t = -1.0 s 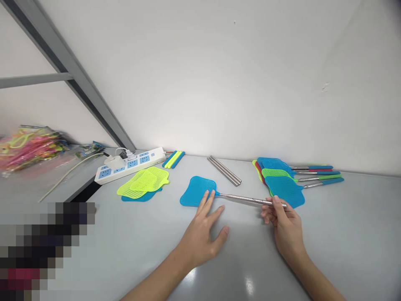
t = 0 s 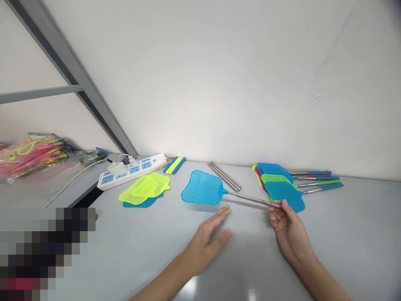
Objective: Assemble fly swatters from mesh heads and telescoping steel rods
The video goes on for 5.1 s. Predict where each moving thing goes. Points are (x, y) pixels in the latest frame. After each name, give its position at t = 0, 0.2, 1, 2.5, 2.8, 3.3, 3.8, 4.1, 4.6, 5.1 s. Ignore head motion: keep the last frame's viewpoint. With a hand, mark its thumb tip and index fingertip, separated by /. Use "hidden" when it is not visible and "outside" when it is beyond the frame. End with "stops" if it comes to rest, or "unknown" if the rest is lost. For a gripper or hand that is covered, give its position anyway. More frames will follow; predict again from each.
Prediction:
blue mesh swatter head: (202, 188) (199, 201) (188, 202) (191, 186) (193, 187) (194, 187) (196, 186) (202, 181) (200, 182) (193, 187)
telescoping steel rod: (256, 200) (257, 204) (248, 211) (229, 242) (230, 242) (232, 241) (233, 240) (235, 237) (236, 232) (233, 237)
right hand: (284, 202)/(276, 202) (284, 202)/(276, 203) (276, 209)/(270, 212) (236, 245)/(234, 260) (236, 244)/(235, 259) (238, 244)/(238, 260) (239, 241)/(236, 257) (239, 235)/(236, 252) (242, 231)/(238, 247) (239, 237)/(235, 255)

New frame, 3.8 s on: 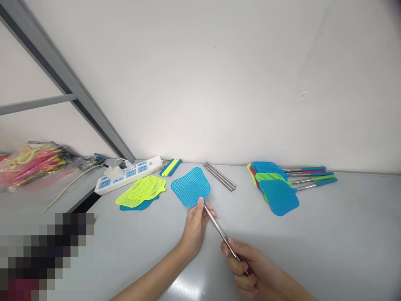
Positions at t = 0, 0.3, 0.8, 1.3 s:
telescoping steel rod: (226, 239) (227, 236) (229, 230) (225, 236)
right hand: (231, 239)/(228, 255) (232, 234)/(228, 251) (235, 230)/(230, 246) (231, 236)/(227, 253)

